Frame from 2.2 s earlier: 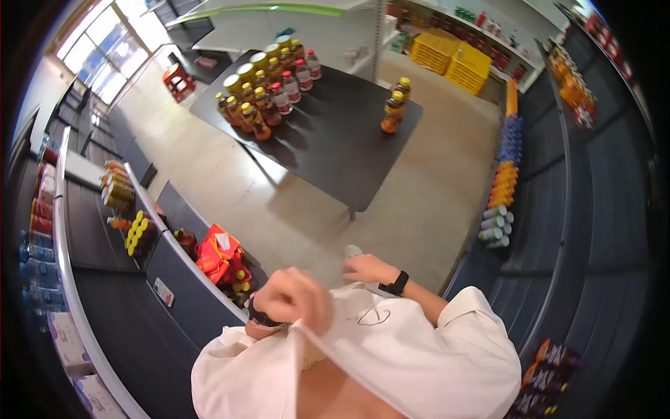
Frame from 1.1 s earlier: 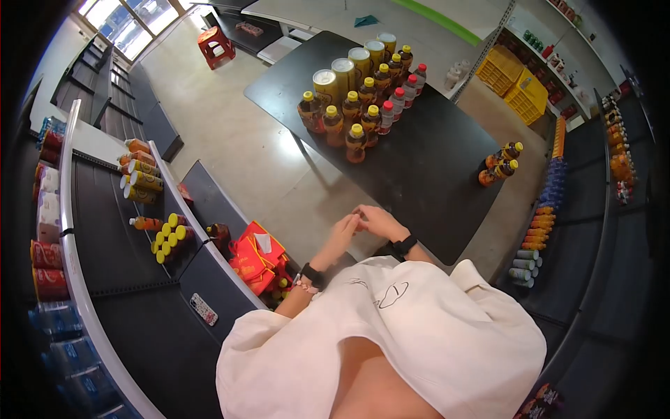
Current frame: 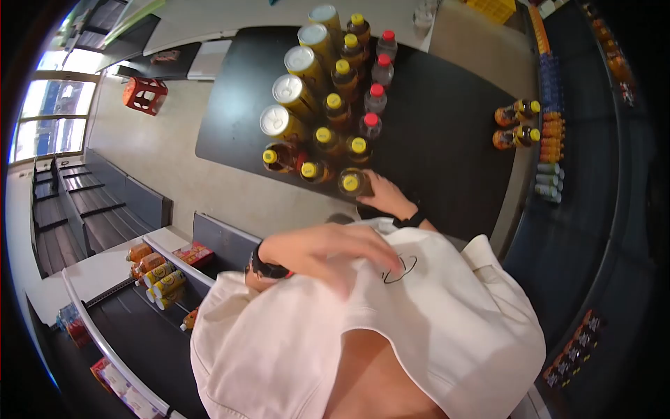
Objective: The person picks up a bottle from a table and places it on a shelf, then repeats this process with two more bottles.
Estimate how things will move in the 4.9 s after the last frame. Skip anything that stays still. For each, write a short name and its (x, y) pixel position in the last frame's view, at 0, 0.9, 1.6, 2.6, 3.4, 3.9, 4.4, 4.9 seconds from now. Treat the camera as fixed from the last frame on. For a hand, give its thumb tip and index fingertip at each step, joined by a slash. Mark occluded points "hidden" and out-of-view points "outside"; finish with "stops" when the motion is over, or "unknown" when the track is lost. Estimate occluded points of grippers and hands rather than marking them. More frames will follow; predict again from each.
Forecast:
small yellow-capped iced tea bottle: (354, 182) (357, 182) (365, 223) (490, 371) (560, 329) (584, 315) (607, 297) (606, 299)
left hand: (353, 293)/(389, 274) (252, 340)/(284, 345) (309, 253)/(333, 238) (482, 379)/(505, 370) (555, 328)/(558, 326) (577, 319)/(582, 308) (600, 301)/(604, 294) (602, 303)/(606, 299)
right hand: (359, 198)/(363, 171) (348, 195)/(359, 171) (345, 229)/(365, 214) (485, 374)/(502, 369) (564, 334)/(565, 335) (589, 314)/(586, 316) (609, 304)/(607, 306) (601, 298)/(601, 305)

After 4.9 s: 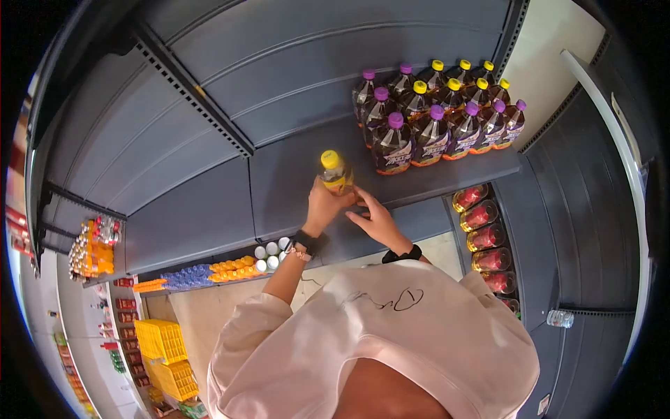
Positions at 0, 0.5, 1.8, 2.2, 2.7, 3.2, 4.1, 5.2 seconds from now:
small yellow-capped iced tea bottle: (336, 176) (338, 106) stops
left hand: (353, 196)/(336, 175) (352, 126)/(328, 109) (357, 255)/(349, 249) (413, 362)/(403, 362) (470, 416)/(462, 417) outside outside outside
right hand: (349, 216)/(356, 188) (346, 224)/(342, 191) (381, 247)/(369, 237) (400, 354)/(388, 353) (468, 418)/outside outside outside outside

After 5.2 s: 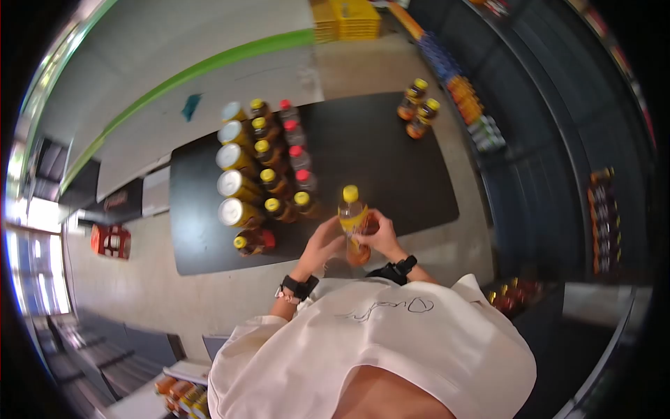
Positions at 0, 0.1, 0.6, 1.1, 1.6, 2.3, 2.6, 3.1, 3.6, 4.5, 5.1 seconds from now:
small yellow-capped iced tea bottle: (354, 223) (373, 216) (505, 240) (540, 266) (559, 253) (577, 201) (581, 189) (596, 173) stops
left hand: (343, 240)/(339, 218) (361, 236)/(359, 213) (495, 256)/(496, 236) (537, 278)/(531, 267) (552, 257)/(553, 252) (575, 206)/(575, 199) (576, 195)/(575, 187) (597, 180)/(595, 174) (597, 179)/(597, 172) (594, 170)/(593, 166) (564, 156)/(563, 155)
right hand: (354, 236)/(361, 216) (371, 229)/(379, 210) (511, 247)/(515, 240) (544, 271)/(549, 270) (565, 254)/(566, 258) (581, 203)/(583, 205) (584, 192)/(590, 193) (595, 184)/(599, 184) (583, 179)/(589, 177) (587, 180)/(593, 178) (576, 168)/(583, 163)

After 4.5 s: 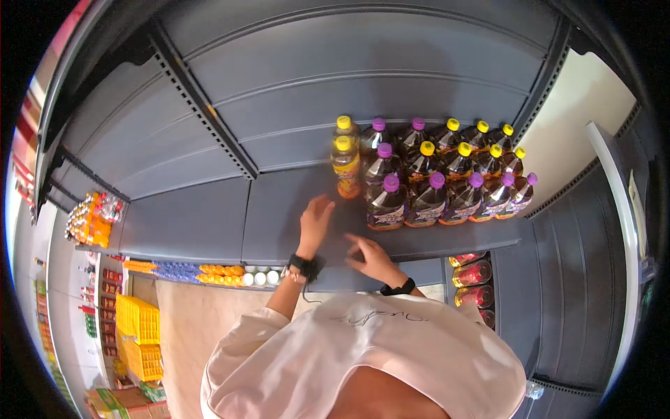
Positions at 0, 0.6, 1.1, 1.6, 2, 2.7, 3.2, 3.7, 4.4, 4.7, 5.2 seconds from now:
left hand: (331, 205)/(323, 196) (290, 338)/(290, 331) (323, 379)/(320, 373) (328, 402)/(325, 397) (339, 397)/(334, 395) outside outside outside outside outside unknown
right hand: (347, 261)/(346, 233) (316, 305)/(309, 271) (325, 368)/(306, 344) (309, 398)/(277, 388) (327, 384)/(290, 384) outside outside outside outside outside unknown

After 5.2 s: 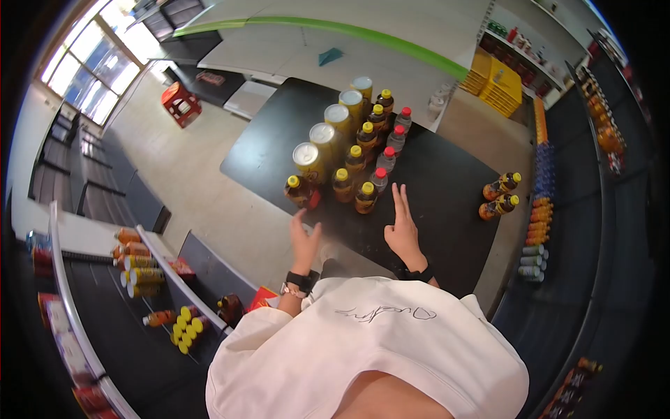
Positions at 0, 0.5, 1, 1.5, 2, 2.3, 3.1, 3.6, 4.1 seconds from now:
large yellow-capped iced tea bottle: (301, 192) (301, 188) (316, 203) (320, 206) stops
left hand: (320, 225)/(310, 212) (306, 196)/(294, 173) (319, 212)/(311, 184) (321, 216)/(318, 188) (320, 215)/(318, 187) unknown
right hand: (394, 226)/(396, 184) (360, 204)/(366, 165) (364, 204)/(372, 168) (366, 191)/(376, 159) (361, 168)/(346, 174) (360, 171)/(372, 156) (348, 181)/(356, 178) (351, 183)/(380, 155) (352, 188)/(356, 151)

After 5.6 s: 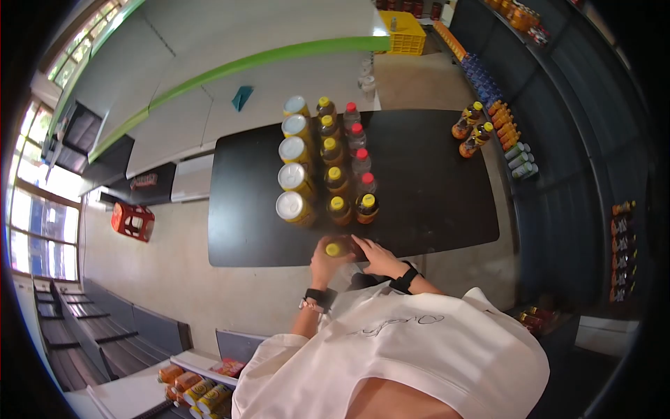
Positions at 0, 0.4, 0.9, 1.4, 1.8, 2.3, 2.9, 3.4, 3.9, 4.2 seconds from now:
large yellow-capped iced tea bottle: (337, 249) (457, 257) (560, 303) (575, 298) (594, 258) (601, 227) (611, 211) (618, 202) (622, 207) (621, 207)
left hand: (353, 257)/(331, 238) (463, 271)/(457, 237) (557, 314)/(566, 281) (574, 300)/(582, 278) (593, 258)/(596, 242) (601, 229)/(600, 218) (608, 216)/(611, 202) (616, 206)/(619, 197) (621, 209)/(623, 204) (619, 210)/(622, 203)
right hand: (365, 267)/(355, 234) (451, 277)/(465, 249) (555, 315)/(566, 294) (573, 306)/(576, 297) (595, 264)/(594, 261) (600, 233)/(600, 232) (609, 218)/(615, 215) (613, 211)/(615, 212) stops

